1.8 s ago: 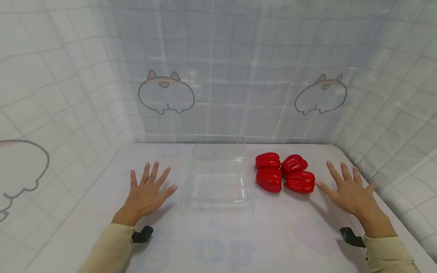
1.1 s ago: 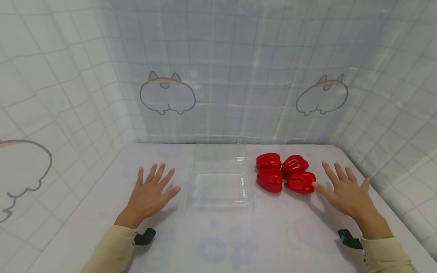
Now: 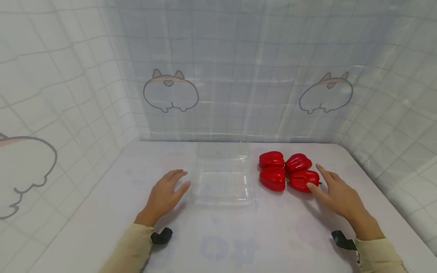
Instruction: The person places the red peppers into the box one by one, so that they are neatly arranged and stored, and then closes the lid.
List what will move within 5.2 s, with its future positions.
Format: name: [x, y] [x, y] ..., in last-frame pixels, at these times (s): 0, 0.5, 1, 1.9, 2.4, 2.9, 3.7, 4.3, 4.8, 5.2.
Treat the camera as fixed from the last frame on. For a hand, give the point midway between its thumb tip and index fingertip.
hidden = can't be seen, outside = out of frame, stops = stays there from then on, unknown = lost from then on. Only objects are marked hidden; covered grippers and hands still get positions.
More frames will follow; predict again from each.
red bell pepper: [304, 180] [304, 180] [304, 180] [307, 180] [309, 178] [309, 178] [310, 171] [307, 173] [305, 172] [308, 164]
left hand: [181, 180] [184, 179] [188, 180] stops
right hand: [308, 177] [306, 177] [305, 178] [308, 179] [311, 178] [311, 176] [310, 172] [308, 170] [304, 168] [303, 165]

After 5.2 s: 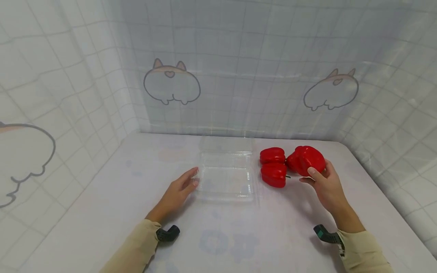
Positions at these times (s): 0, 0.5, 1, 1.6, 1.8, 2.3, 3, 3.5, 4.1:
red bell pepper: [310, 162] [300, 157] [288, 154] [269, 153] [267, 153] [257, 154] [248, 157] [245, 159] [244, 162]
right hand: [305, 163] [296, 158] [285, 155] [269, 151] [265, 152] [255, 151] [247, 153] [243, 156] [240, 159]

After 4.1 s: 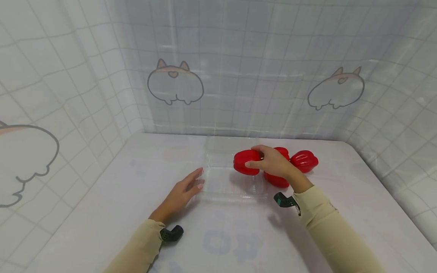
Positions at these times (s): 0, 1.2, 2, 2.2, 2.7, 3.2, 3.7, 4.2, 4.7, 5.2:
red bell pepper: [248, 162] [246, 166] [245, 169] stops
right hand: [244, 159] [240, 164] [239, 167] [239, 167] [240, 167] [241, 163] [253, 154] [268, 154] [284, 157] [286, 167]

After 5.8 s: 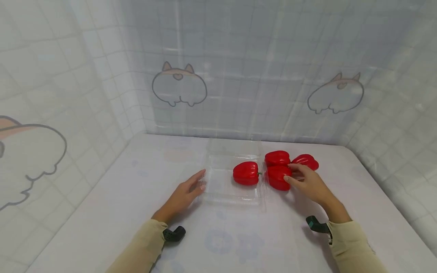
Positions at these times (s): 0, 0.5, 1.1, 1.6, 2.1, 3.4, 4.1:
red bell pepper: [279, 177] [280, 178] [284, 180] [284, 178] [286, 172] [288, 169] [284, 164]
right hand: [282, 174] [282, 174] [285, 175] [287, 173] [290, 169] [291, 162] [287, 157]

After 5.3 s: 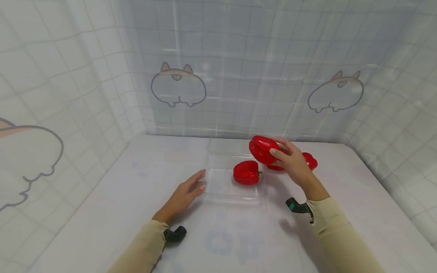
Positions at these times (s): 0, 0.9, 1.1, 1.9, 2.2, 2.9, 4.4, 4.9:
red bell pepper: [264, 150] [247, 149] [242, 151] [226, 158] [221, 163] [220, 167] stops
right hand: [265, 145] [249, 144] [243, 146] [226, 154] [219, 159] [216, 164] [215, 169] [216, 168]

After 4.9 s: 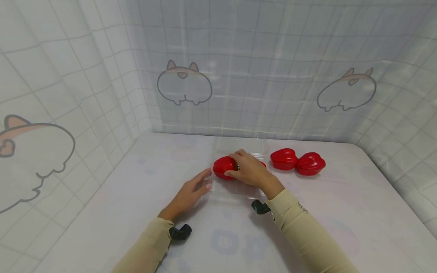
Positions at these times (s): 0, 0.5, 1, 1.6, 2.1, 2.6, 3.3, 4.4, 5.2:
right hand: [222, 167] [222, 167] [234, 161] [244, 169] [245, 169] [245, 169] [267, 160] [313, 155] [313, 159]

